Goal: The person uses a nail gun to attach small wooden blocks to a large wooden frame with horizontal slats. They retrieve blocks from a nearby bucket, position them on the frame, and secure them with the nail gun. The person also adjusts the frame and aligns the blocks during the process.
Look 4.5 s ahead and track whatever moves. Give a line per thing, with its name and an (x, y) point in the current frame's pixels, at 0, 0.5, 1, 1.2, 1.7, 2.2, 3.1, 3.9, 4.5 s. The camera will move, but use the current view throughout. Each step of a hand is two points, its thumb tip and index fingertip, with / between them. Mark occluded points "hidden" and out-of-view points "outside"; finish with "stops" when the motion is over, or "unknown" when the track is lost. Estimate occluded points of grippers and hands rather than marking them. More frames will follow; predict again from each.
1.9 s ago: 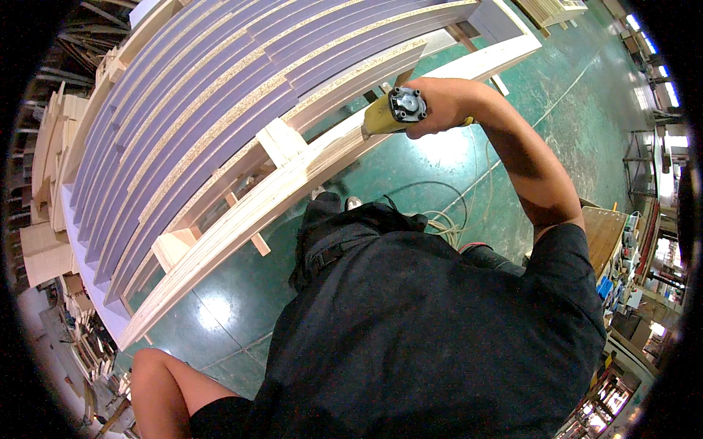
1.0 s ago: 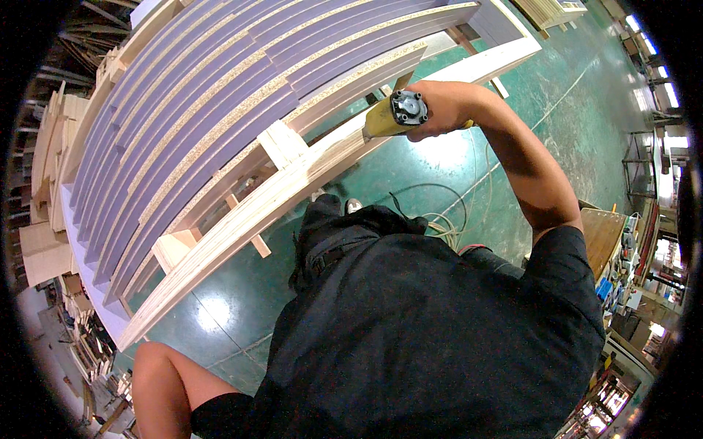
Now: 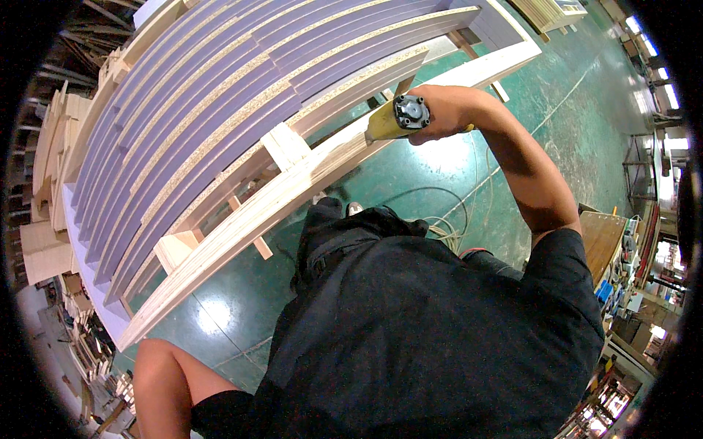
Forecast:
yellow and black pneumatic nail gun: (400, 117) (400, 117) (415, 154) (424, 190) (480, 197) (502, 122) (505, 105) (506, 87) (502, 92)
right hand: (418, 144)/(409, 129) (416, 143)/(411, 130) (412, 183)/(401, 151) (421, 215)/(415, 191) (470, 198)/(472, 198) (496, 115)/(499, 120) (510, 96)/(508, 103) (500, 86)/(505, 91) (495, 87)/(500, 93)

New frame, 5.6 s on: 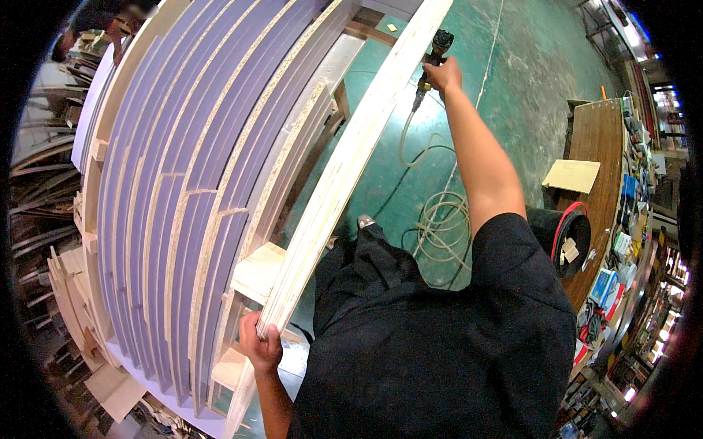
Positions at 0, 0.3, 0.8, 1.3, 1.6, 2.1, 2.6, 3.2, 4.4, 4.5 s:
left hand: (272, 324)/(261, 315) (269, 324)/(259, 313) (270, 322)/(261, 311) (272, 367)/(248, 350) (279, 362)/(249, 341) (275, 354)/(251, 334) (271, 352)/(248, 337) stops
right hand: (422, 65)/(440, 63) (418, 92)/(430, 87) (379, 165)/(377, 162) (299, 329)/(262, 317) (297, 319)/(264, 318) (291, 315)/(268, 314) (284, 318)/(261, 317) (283, 319)/(262, 315) (269, 285)/(241, 267) (270, 285)/(240, 268)

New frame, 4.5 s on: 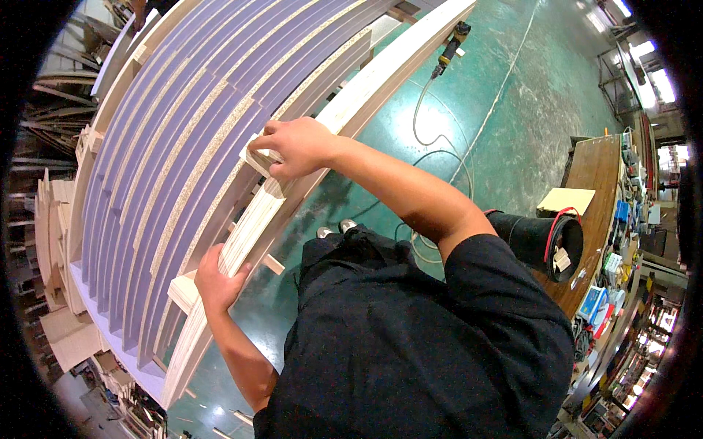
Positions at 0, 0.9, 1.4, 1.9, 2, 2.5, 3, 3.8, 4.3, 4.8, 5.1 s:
right hand: (278, 169)/(254, 148) (281, 163)/(265, 142) (279, 159)/(268, 139) (278, 154)/(270, 138) (279, 154)/(270, 138) (284, 151)/(276, 131) (278, 154)/(270, 136) (280, 153)/(271, 138) (274, 155)/(271, 141) (279, 154)/(271, 140) (283, 164)/(268, 147)

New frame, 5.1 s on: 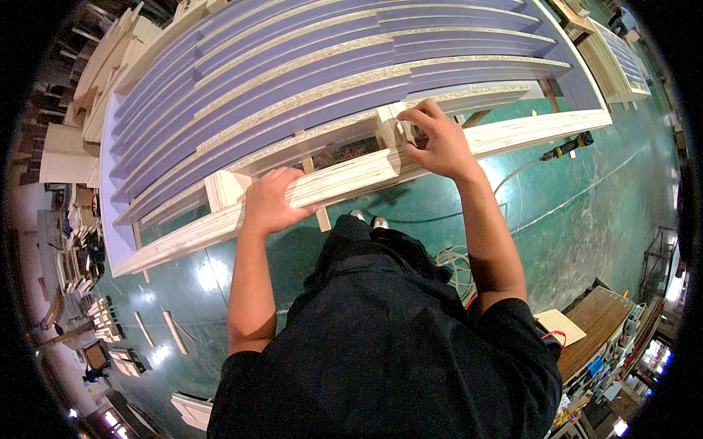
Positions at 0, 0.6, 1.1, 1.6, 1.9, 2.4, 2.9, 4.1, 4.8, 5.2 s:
left hand: (314, 207)/(303, 178) (315, 208)/(303, 178) (315, 206)/(303, 177) (316, 206)/(304, 177) (317, 205)/(304, 176) (316, 206)/(305, 176) (317, 206)/(306, 178) (294, 258)/(283, 264) (317, 324)/(317, 325) (322, 324)/(321, 326)
right hand: (406, 142)/(402, 119) (407, 146)/(403, 124) (408, 144)/(410, 142) (406, 142)/(410, 141) (405, 142)/(409, 139) (412, 141)/(413, 132) (444, 112)/(450, 110) (461, 170)/(462, 156) (452, 313)/(442, 308) (448, 319)/(438, 315)

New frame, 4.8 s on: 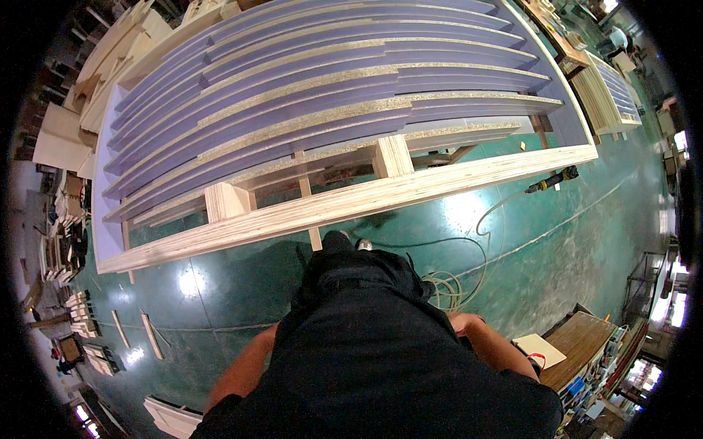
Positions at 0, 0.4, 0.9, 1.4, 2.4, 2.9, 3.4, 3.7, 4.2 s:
left hand: (301, 339)/(300, 340) (306, 340)/(305, 341) (310, 340)/(309, 341) (300, 345)/(300, 346) (298, 260)/(294, 265) (287, 261)/(282, 266) (295, 277)/(301, 278) (299, 311)/(303, 313) (299, 288)/(298, 286)
right hand: (433, 334)/(423, 329) (429, 339)/(420, 336) (437, 340)/(429, 336) (431, 333)/(426, 329) (414, 233)/(421, 244) (393, 229)/(403, 234) (401, 269)/(408, 272) (407, 274)/(410, 273) (422, 282)/(414, 291)

